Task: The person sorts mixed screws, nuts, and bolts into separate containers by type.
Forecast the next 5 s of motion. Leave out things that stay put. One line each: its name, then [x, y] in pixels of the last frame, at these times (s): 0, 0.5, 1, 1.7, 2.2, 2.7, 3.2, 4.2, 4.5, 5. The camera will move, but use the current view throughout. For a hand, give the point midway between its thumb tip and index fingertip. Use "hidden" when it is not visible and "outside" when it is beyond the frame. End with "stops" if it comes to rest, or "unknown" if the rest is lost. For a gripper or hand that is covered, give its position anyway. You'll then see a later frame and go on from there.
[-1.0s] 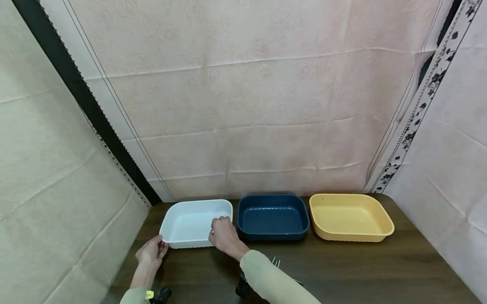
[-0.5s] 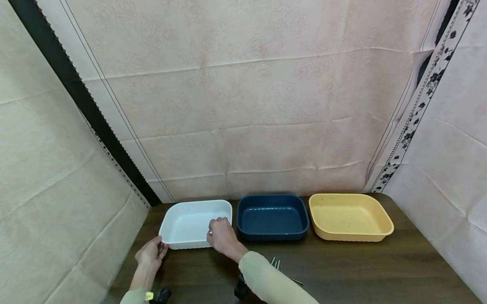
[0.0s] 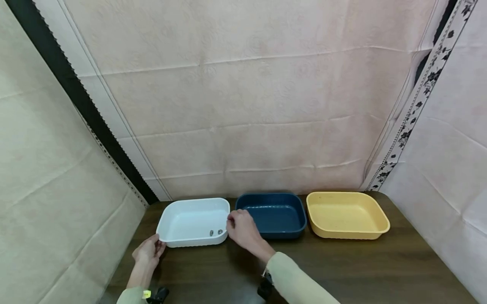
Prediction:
small thin screw: [294, 279] [294, 279] [294, 279] [294, 279] [294, 279] [294, 279] [294, 279] [294, 278] [292, 278] [294, 264]
left hand: [157, 234] [158, 234] [150, 236] [231, 230] [235, 226] stops
right hand: [226, 222] [274, 230] [296, 246] [302, 265] [301, 273] [297, 275] [295, 278] [291, 281] [290, 281] [293, 267]

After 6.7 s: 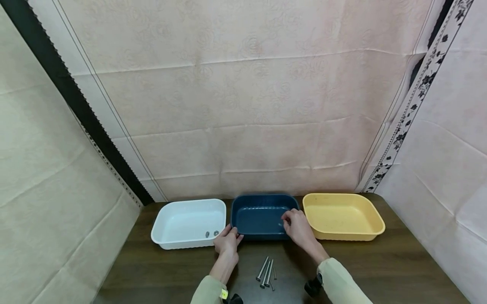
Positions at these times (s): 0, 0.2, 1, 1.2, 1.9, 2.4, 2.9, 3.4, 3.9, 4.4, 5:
small thin screw: [275, 274] [275, 274] hidden hidden [277, 271] [278, 268] [282, 251] [279, 225] [277, 221] [277, 222] hidden
right hand: [281, 221] [283, 221] [275, 269] [273, 272] [274, 273] [277, 269] [280, 252] [279, 227] [277, 222] [277, 224] [280, 228]

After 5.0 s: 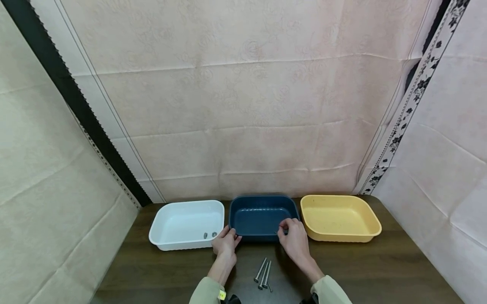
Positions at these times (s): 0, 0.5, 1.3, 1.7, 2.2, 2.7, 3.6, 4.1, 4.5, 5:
small thin screw: [269, 288] [269, 288] [269, 288] [270, 288] [272, 281] [281, 271] [284, 245] [282, 232] [279, 224] [277, 222]
right hand: [278, 229] [275, 259] [269, 286] [270, 286] [273, 285] [281, 274] [286, 249] [283, 235] [281, 227] [278, 226]

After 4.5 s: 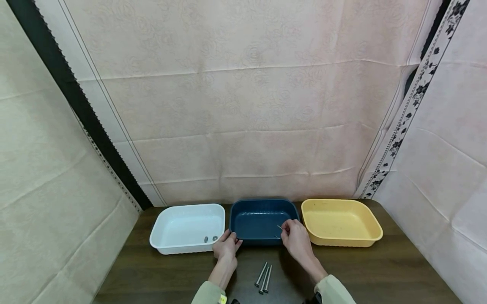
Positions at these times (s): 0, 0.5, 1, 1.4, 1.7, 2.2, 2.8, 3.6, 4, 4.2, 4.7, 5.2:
left hand: [232, 232] [231, 232] [231, 232] [231, 231] [231, 232] [233, 246] [239, 271] [251, 274] [255, 275] stops
right hand: [282, 231] [279, 230] [281, 227] [301, 227] [313, 228] [348, 226] [390, 233] [378, 230] stops

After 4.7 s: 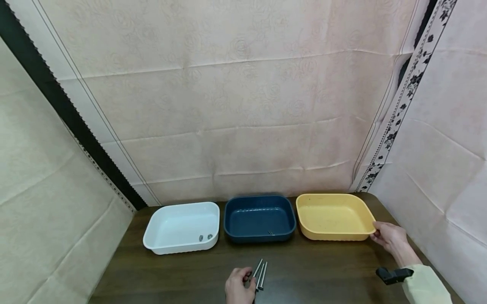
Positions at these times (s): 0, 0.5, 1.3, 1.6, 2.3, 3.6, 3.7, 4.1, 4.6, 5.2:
long silver bolt: [257, 270] [257, 269] [267, 248] [282, 237] [312, 224] [364, 225] stops
left hand: [253, 275] [254, 272] [265, 251] [279, 238] [308, 224] [305, 217] [300, 217] [286, 222] [263, 237] [255, 259]

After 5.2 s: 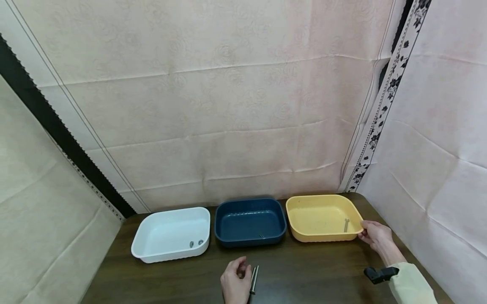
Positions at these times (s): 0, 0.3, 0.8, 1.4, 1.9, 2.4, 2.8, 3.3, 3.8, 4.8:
long silver bolt: [253, 278] [253, 278] [253, 278] [253, 277] [252, 279] [252, 279] [250, 278] [255, 261] [271, 242] [303, 224]
long silver bolt: [256, 279] [256, 279] [256, 279] [256, 279] [257, 277] [272, 281] [272, 281] [272, 281] [272, 281] hidden
left hand: [246, 263] [248, 270] [250, 275] [250, 277] [251, 278] [251, 279] [250, 278] [255, 260] [271, 241] [303, 223]

